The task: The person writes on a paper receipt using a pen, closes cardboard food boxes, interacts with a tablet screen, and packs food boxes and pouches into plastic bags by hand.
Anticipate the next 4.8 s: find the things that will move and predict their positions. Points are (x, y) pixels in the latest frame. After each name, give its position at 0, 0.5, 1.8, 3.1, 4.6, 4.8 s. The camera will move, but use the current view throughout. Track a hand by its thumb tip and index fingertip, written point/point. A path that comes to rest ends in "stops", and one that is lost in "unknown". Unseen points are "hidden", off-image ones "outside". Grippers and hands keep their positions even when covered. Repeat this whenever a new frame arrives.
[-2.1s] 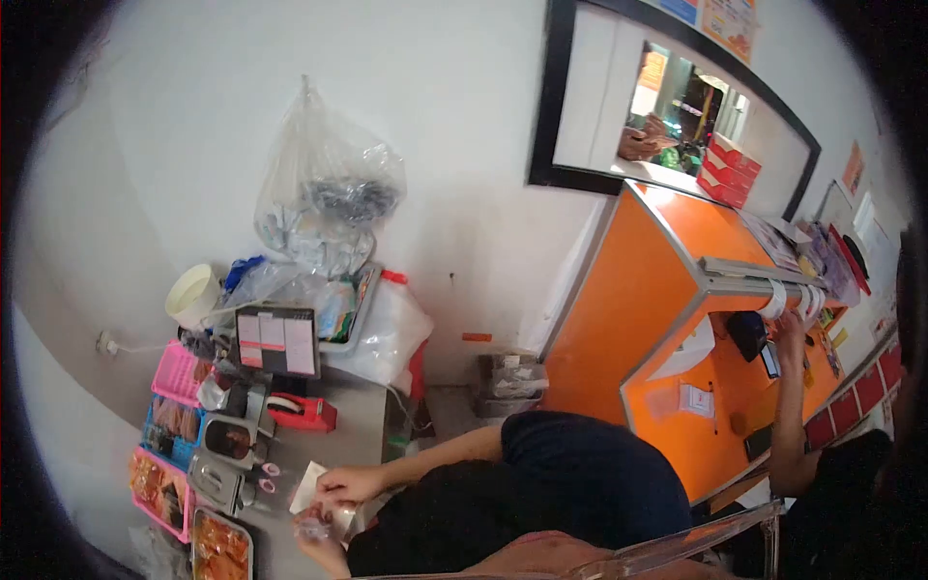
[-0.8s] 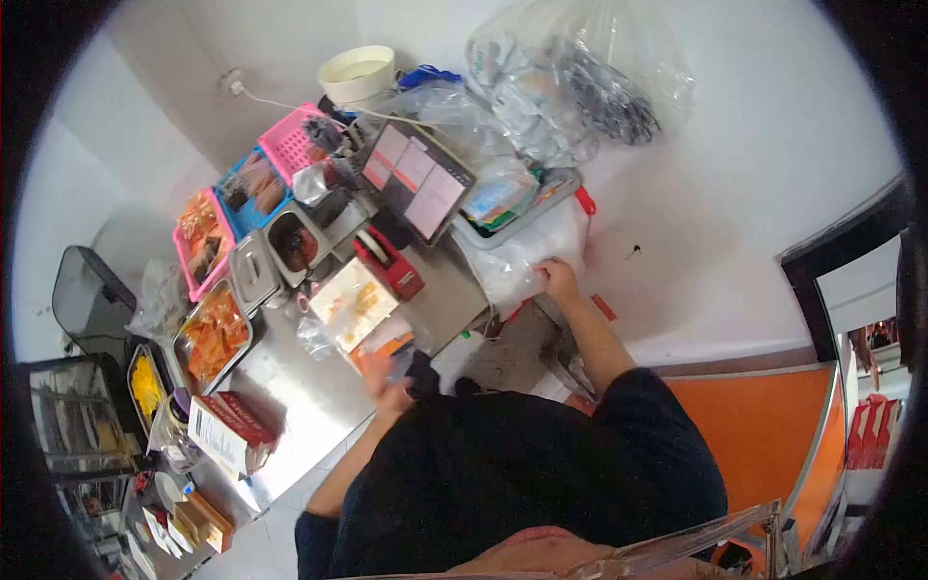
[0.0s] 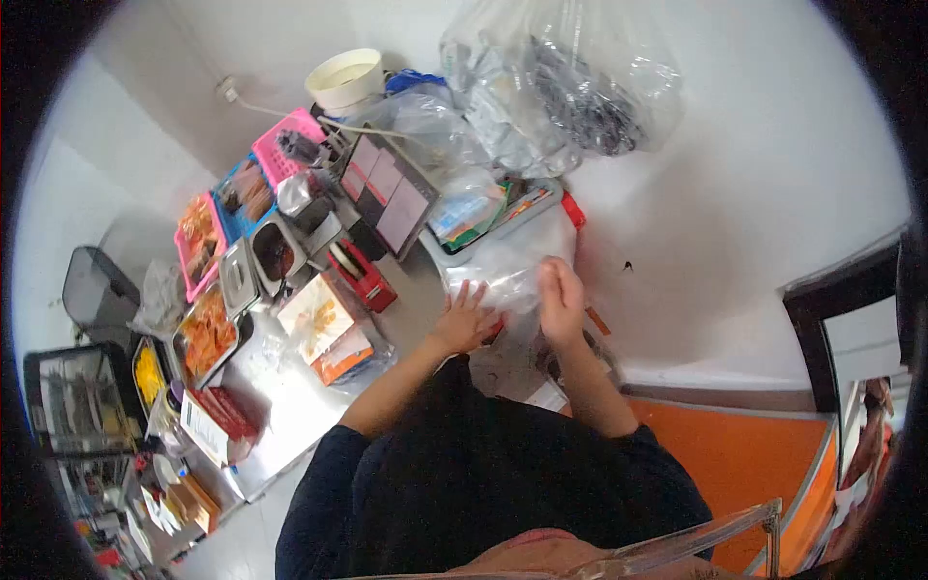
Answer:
clear plastic bag: (508, 278) (334, 407) (244, 433) (297, 504) (236, 478) (241, 501)
left hand: (492, 328)/(490, 309) (347, 437)/(355, 406) (200, 407)/(202, 397) (244, 442)/(264, 436) (231, 504)/(224, 496) (219, 505)/(210, 499)
right hand: (543, 269)/(536, 276) (378, 375)/(360, 360) (314, 402)/(311, 410) (309, 513)/(336, 502) (257, 419)/(249, 409) (288, 473)/(283, 472)

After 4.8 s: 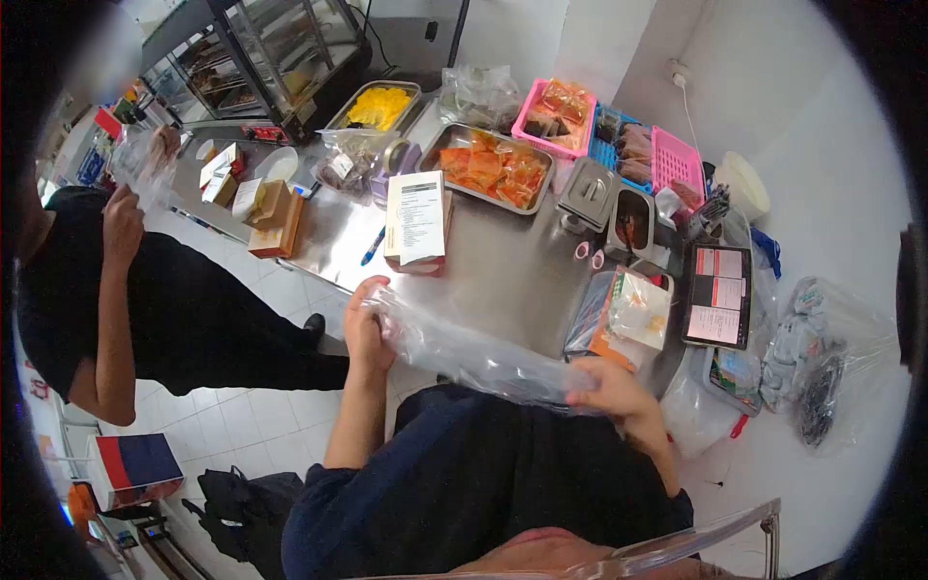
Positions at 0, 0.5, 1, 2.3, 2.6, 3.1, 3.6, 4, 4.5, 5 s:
clear plastic bag: (478, 355) (483, 336) (486, 306) (493, 302) (493, 302) (489, 307) (492, 300) (510, 313) (495, 313) (499, 311)
red and white food box with receipt: (416, 222) (416, 222) (416, 222) (457, 240) (510, 300) (494, 293) stops
left hand: (390, 301)/(389, 283) (372, 297)/(382, 315) (418, 293)/(429, 295) (407, 260)/(409, 268) (468, 305)/(461, 304) (431, 276)/(427, 275) (445, 334)/(439, 307) (448, 331)/(440, 307) (440, 345)/(434, 333) (439, 343)/(436, 333)
right hand: (572, 397)/(567, 390) (582, 358)/(580, 346) (566, 287)/(574, 274) (508, 231)/(514, 226) (556, 306)/(558, 305) (549, 275)/(553, 271) (531, 339)/(555, 314) (563, 328)/(563, 310) (663, 214)/(668, 217) (673, 195)/(672, 193)

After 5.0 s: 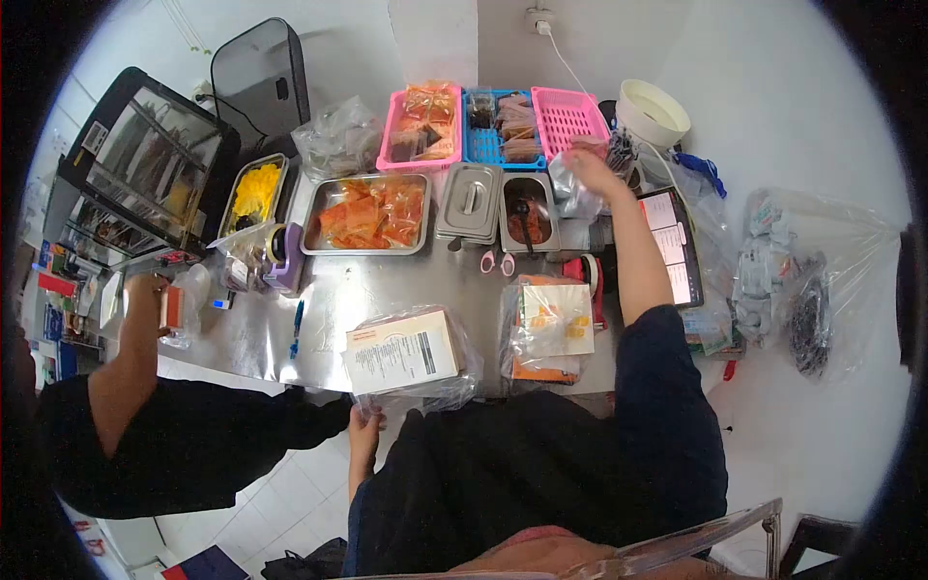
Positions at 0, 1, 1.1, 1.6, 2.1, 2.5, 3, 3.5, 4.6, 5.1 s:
clear plastic bag: (416, 365) (390, 381) (388, 384) (389, 366) (334, 426) (416, 355) (403, 388) (378, 338) (411, 368) (412, 367)
red and white food box with receipt: (403, 351) (403, 351) (403, 351) (403, 351) (378, 391) (428, 342) (400, 350) (380, 313) (403, 369) (404, 368)
left hand: (376, 412)/(371, 404) (379, 439)/(388, 451) (379, 439)/(392, 449) (323, 357)/(327, 361) (306, 419)/(324, 376) (427, 399)/(413, 342) (315, 328)/(338, 311) (287, 351)/(293, 340) (385, 366)/(388, 376) (388, 368)/(389, 376)
right hand: (562, 167)/(562, 164) (401, 434)/(413, 424) (416, 417)/(442, 411) (460, 331)/(467, 319) (357, 360)/(338, 326) (322, 425)/(304, 384) (488, 356)/(472, 314) (475, 354)/(466, 374) (620, 277)/(632, 267) (620, 278)/(635, 265)

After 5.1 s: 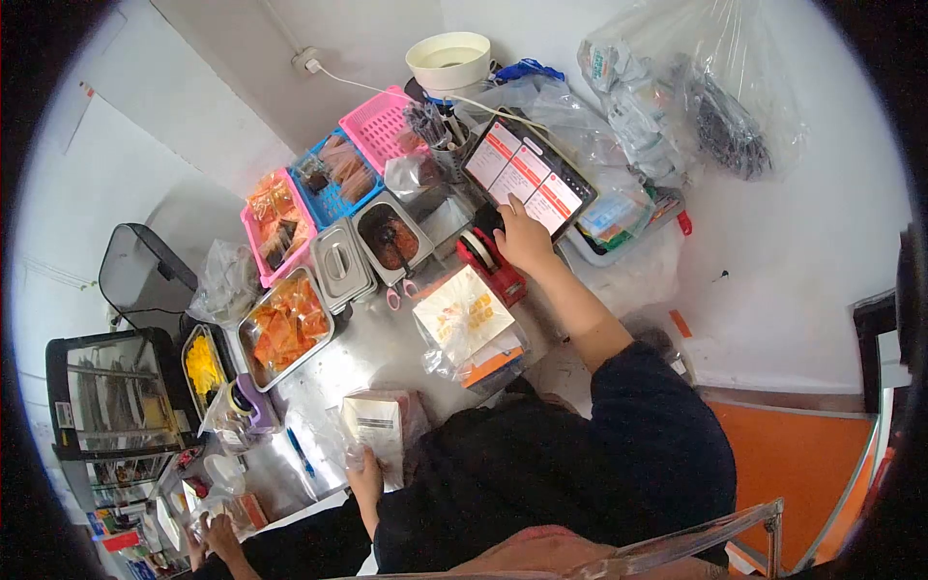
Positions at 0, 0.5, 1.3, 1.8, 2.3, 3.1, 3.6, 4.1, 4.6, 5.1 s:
clear plastic bag: (376, 435) (375, 434) (373, 438) (373, 438) (379, 444) (371, 445) (373, 445) (396, 452) (377, 447) (377, 448)
red and white food box with receipt: (383, 434) (382, 433) (381, 437) (382, 436) (382, 442) (377, 440) (378, 440) (399, 449) (367, 445) (364, 440)
left hand: (362, 446)/(370, 450) (364, 447)/(370, 450) (367, 450)/(370, 451) (366, 451)/(367, 453) (375, 452)/(366, 443) (375, 445)/(376, 438) (378, 445)/(378, 436) (383, 444)/(385, 441) (387, 460)/(378, 446) (379, 464)/(374, 452)
right hand: (500, 233)/(506, 211) (504, 234)/(511, 212) (537, 254)/(541, 235) (534, 260)/(540, 250) (472, 231)/(469, 228) (426, 214)/(424, 209) (444, 233)/(441, 227) (451, 210)/(457, 194) (393, 437)/(387, 429) (388, 438)/(383, 434)

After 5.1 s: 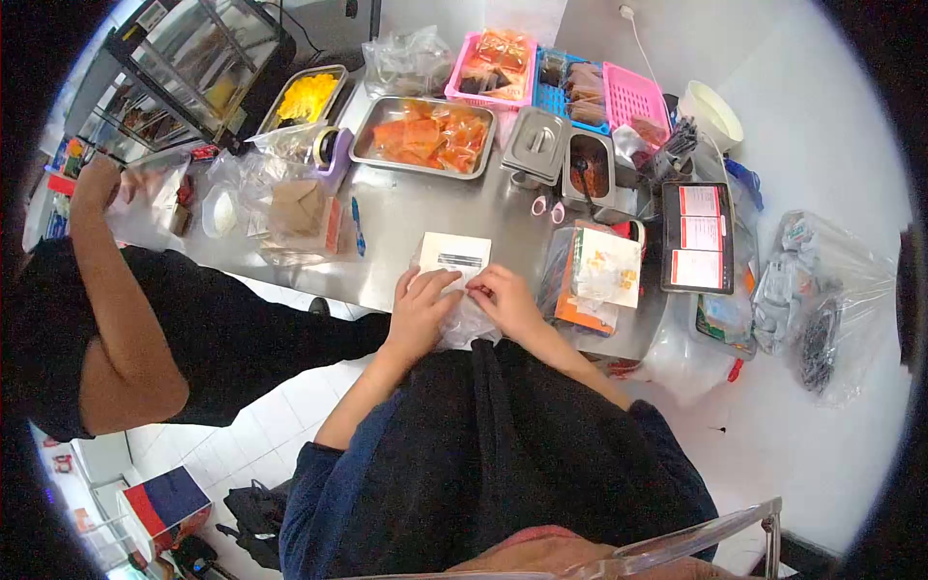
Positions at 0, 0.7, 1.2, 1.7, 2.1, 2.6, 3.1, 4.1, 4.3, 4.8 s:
clear plastic bag: (458, 293) (443, 286) (443, 288) (447, 288) (444, 289) (452, 286) (509, 232) (518, 237) stops
red and white food box with receipt: (454, 275) (452, 275) (452, 277) (453, 278) (452, 279) (455, 285) (512, 229) (519, 236) stops
plastic bag with stacked brown and printed boxes: (296, 217) (296, 217) (296, 217) (296, 217) (296, 217) (296, 217) (296, 217) (188, 178) (226, 133) (604, 207)
left hand: (449, 307)/(458, 293) (441, 289)/(446, 285) (443, 290)/(447, 280) (446, 304)/(451, 291) (443, 294)/(446, 287) (414, 311)/(394, 275) (484, 277)/(477, 234) (230, 189)/(234, 181) (231, 191)/(233, 177) (332, 260)/(330, 258)
right hand: (472, 295)/(470, 288) (452, 316)/(447, 309) (464, 290)/(458, 276) (464, 289)/(458, 278) (471, 306)/(469, 308) (476, 308)/(492, 278) (489, 266)/(525, 220) (260, 192)/(252, 187) (296, 150)/(280, 144) (595, 237)/(587, 218)

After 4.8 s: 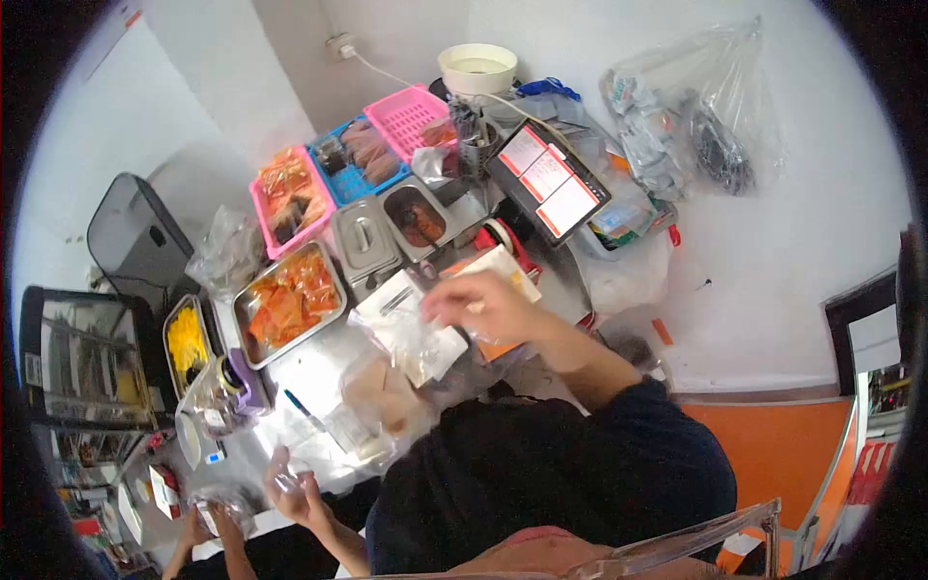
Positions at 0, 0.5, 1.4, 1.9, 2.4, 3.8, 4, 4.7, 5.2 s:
small clear sauce pouch: hidden hidden hidden hidden hidden (428, 143) (395, 139) hidden hidden
left hand: (302, 478)/(300, 477) (306, 473)/(286, 462) (316, 466)/(313, 460) (315, 473)/(309, 465) (313, 476)/(310, 474) (309, 489)/(285, 470) (313, 497)/(286, 476) (324, 514)/(296, 493) (318, 517)/(308, 509)
right hand: (442, 316)/(424, 306) (515, 209)/(520, 189) (524, 227)/(528, 208) (543, 214)/(548, 195) (517, 214)/(519, 204) (442, 153)/(446, 149) (397, 138)/(402, 128) (396, 462)/(408, 439) (362, 416)/(356, 419)

